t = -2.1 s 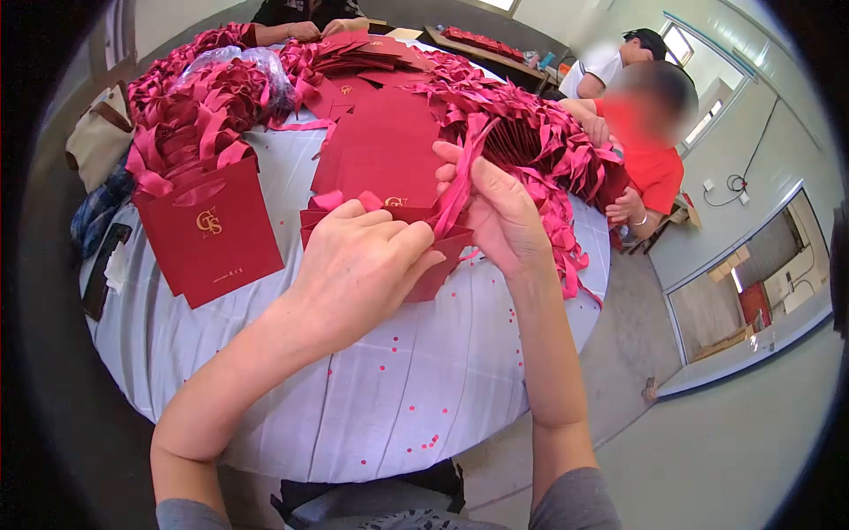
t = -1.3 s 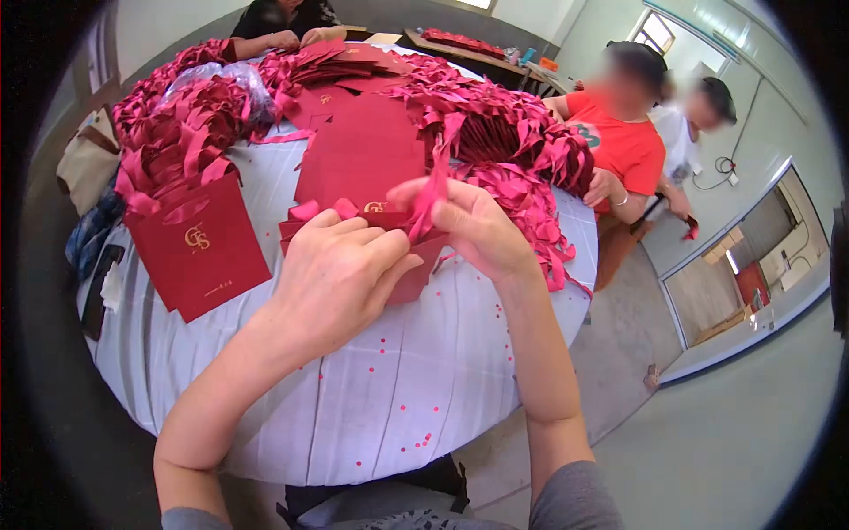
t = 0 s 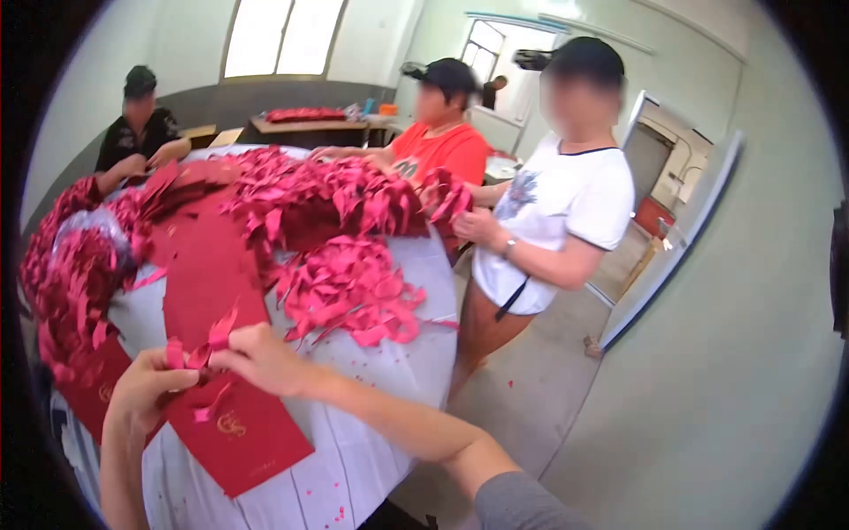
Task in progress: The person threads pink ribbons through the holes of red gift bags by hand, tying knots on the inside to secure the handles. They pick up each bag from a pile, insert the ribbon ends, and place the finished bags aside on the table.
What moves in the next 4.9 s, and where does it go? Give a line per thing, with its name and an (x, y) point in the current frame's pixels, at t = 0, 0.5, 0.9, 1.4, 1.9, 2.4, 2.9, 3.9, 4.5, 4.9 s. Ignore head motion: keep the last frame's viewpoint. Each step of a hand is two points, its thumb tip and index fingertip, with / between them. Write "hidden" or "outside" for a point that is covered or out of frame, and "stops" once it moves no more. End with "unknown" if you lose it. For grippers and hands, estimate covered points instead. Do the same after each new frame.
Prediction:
red gift bag with gold logo: (235, 427) (239, 432) (240, 430) (255, 427) (259, 426) (253, 422) (264, 425) (282, 438) (234, 413) (225, 417)
pink satin ribbon: (215, 397) (216, 395) (215, 386) (222, 385) (229, 388) (226, 383) (240, 387) (255, 406) (212, 379) (179, 391)
left hand: (192, 379)/(198, 368) (169, 362)/(172, 366) (176, 368)/(201, 378) (187, 377)/(203, 377) (191, 382)/(207, 378) (208, 392)/(202, 373) (224, 401)/(204, 366) (247, 418)/(232, 381) (158, 367)/(183, 362) (83, 362)/(102, 362)
right hand: (215, 359)/(224, 357) (215, 373)/(227, 373) (221, 360)/(228, 360) (225, 347)/(241, 357) (232, 345)/(248, 360) (228, 343)/(235, 364) (244, 339)/(264, 337) (213, 342)/(214, 336) (226, 339)/(228, 354) (205, 350)/(205, 356)

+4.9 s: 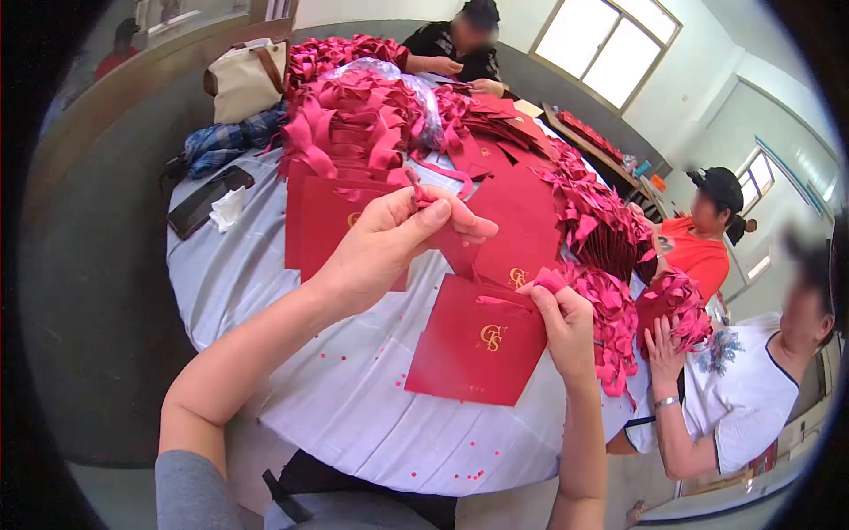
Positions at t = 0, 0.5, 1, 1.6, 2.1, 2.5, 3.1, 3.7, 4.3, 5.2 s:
red gift bag with gold logo: (480, 342) (350, 243) (354, 249) stops
pink satin ribbon: (504, 303) (354, 201) (355, 210) stops
red gift bag with gold logo: (517, 262) (517, 262) (517, 262) (524, 295) (509, 305) (546, 328) (525, 315) (513, 319) (507, 322) (533, 311)
pink satin ribbon: hidden hidden hidden (561, 336) (569, 327) (593, 347) (548, 302) (541, 353) (535, 323) (564, 369)
left hand: (443, 196)/(463, 218) (292, 140)/(275, 113) (346, 260)/(375, 208) (504, 273)/(517, 263) (493, 262)/(507, 245) (515, 292)/(540, 282) (503, 297)/(513, 286) (489, 278)/(495, 278) (492, 284)/(497, 286) (500, 310)/(509, 296)
right hand: (535, 289)/(522, 291) (403, 196)/(416, 181) (518, 313)/(522, 302) (584, 339)/(589, 322) (577, 341)/(581, 334) (614, 317)/(608, 306) (552, 312)/(556, 304) (544, 290)/(533, 295) (517, 301)/(519, 306) (518, 308)/(518, 319)

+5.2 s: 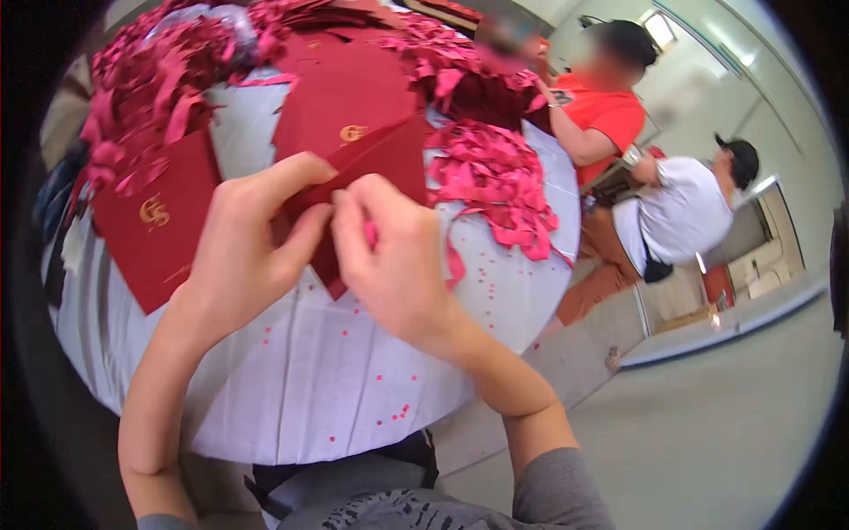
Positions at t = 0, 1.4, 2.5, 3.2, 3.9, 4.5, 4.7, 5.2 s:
red gift bag with gold logo: (358, 192) (352, 257) (402, 249) (382, 251) (376, 239) (389, 241) (399, 240) (429, 245)
pink satin ribbon: (448, 254) (423, 290) (377, 266) (353, 242) (372, 254) (412, 286) (430, 279) (480, 278)
left hand: (315, 209)/(322, 185) (311, 221)/(334, 174) (344, 245)/(353, 230) (345, 246)/(350, 226) (330, 222)/(334, 204) (315, 200)/(316, 198) (319, 192)/(326, 186) (396, 201)/(393, 194)
right hand: (343, 196)/(351, 210) (346, 219)/(360, 209) (333, 115)/(343, 117) (317, 57)/(317, 73) (433, 294)/(441, 292) (493, 346)/(489, 339) (516, 334)/(513, 321) (557, 308)/(564, 297)

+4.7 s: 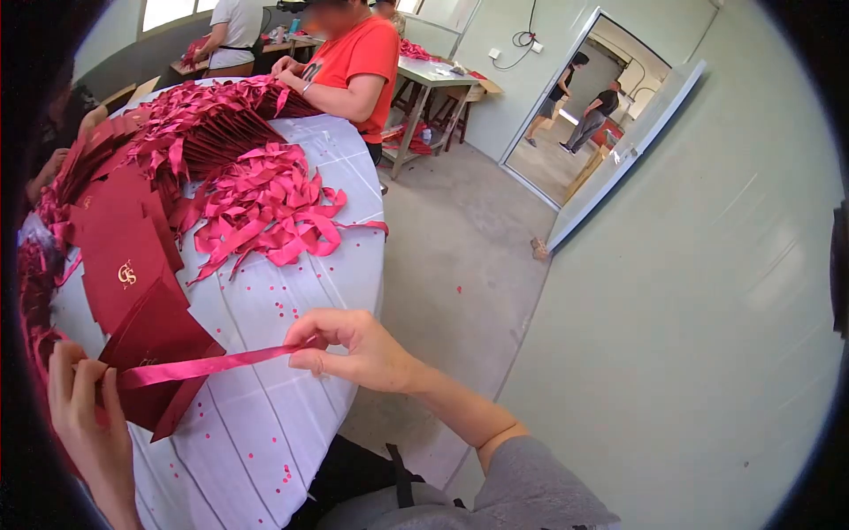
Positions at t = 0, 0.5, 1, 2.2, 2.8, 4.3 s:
red gift bag with gold logo: (157, 358) (160, 355) (156, 376) (164, 394) (156, 372) (166, 375)
pink satin ribbon: (199, 367) (202, 352) (144, 402) (182, 403) (192, 426) (204, 399)
left hand: (92, 373)/(90, 367) (119, 345)/(112, 344) (120, 339)/(121, 323) (145, 357)/(149, 343) (143, 360)/(143, 334) (149, 362)/(136, 335)
right hand: (295, 364)/(289, 352) (281, 330)/(277, 316) (179, 341)/(171, 334) (169, 348)/(182, 354) (172, 345)/(181, 343) (176, 342)/(168, 320)

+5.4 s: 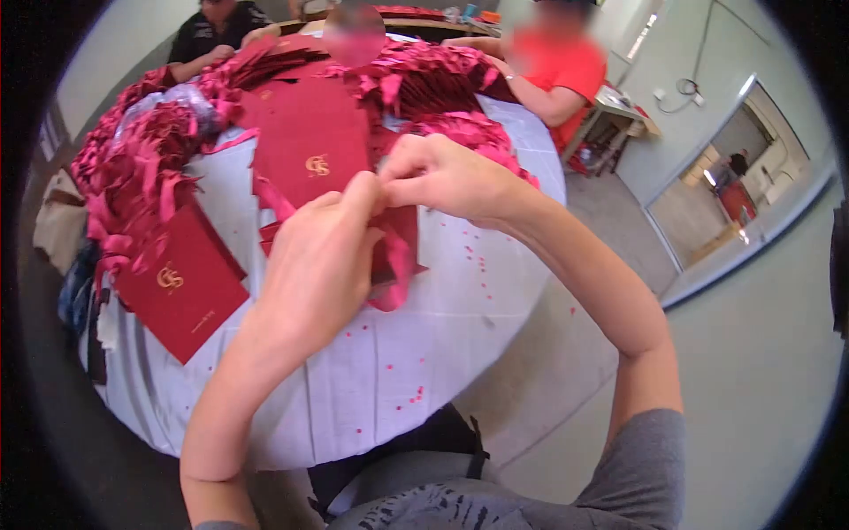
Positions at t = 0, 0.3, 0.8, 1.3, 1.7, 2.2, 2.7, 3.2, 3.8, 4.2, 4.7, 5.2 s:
red gift bag with gold logo: (385, 248) (378, 242) (381, 237) (377, 254) (359, 262) (345, 270) (335, 285) (334, 294) (335, 303) (333, 276) (258, 310) (258, 327)
pink satin ribbon: (395, 272) (394, 166) (387, 170) (377, 178) (330, 201) (321, 234) (323, 243) (323, 240) (320, 251) (296, 224) (282, 223) (270, 222)
left hand: (370, 236)/(373, 208) (369, 235)/(373, 217) (389, 246)/(373, 215) (361, 223)/(358, 213) (290, 230)/(309, 192) (271, 225)/(276, 233) (296, 220)/(296, 228) (288, 200)/(285, 205) (275, 207)/(264, 232) (261, 199)/(265, 213) (292, 252)/(309, 254) (222, 302)/(241, 296)
right hand: (376, 199)/(378, 202) (398, 91)/(387, 109) (376, 185)/(374, 193) (372, 185)/(361, 188) (348, 157)/(343, 161) (355, 173)/(350, 187) (344, 186)/(344, 197) (339, 199)/(345, 207) (335, 208)/(341, 216) (366, 166)/(332, 188) (294, 248)/(292, 233) (280, 272)/(281, 252)

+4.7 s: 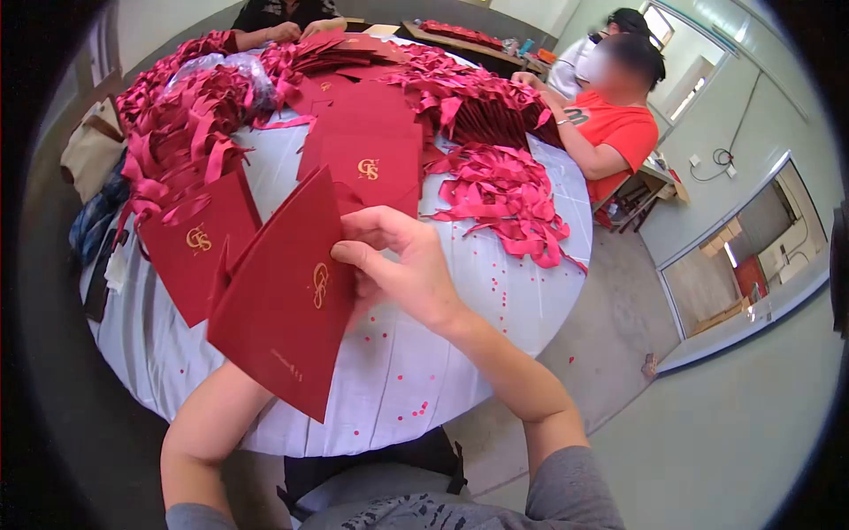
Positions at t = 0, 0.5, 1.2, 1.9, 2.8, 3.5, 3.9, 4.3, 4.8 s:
red gift bag with gold logo: (289, 294) (277, 311) (423, 272) (402, 312) (338, 311) (333, 251) (310, 249) (299, 258) (292, 257)
pink satin ribbon: (326, 215) (313, 211) (407, 193) hidden (347, 217) (351, 177) (320, 172) (300, 178) (291, 178)
pink satin ribbon: hidden hidden hidden hidden (510, 292) (471, 272) (411, 350) (381, 351) (388, 333)
left hand: (334, 247)/(351, 252) (246, 277)/(266, 276) (281, 171)/(300, 171) (347, 298)/(355, 286) (255, 315)/(255, 303) (273, 254)/(274, 237) (262, 245)/(260, 228) (259, 245)/(255, 227) (255, 242)/(252, 227)
right hand: (343, 243)/(342, 229) (324, 263)/(329, 244) (439, 245)/(446, 226) (402, 294)/(416, 291) (535, 291)/(532, 276) (460, 254)/(476, 247) (471, 329)/(444, 309) (428, 340)/(402, 298) (346, 337)/(343, 329)

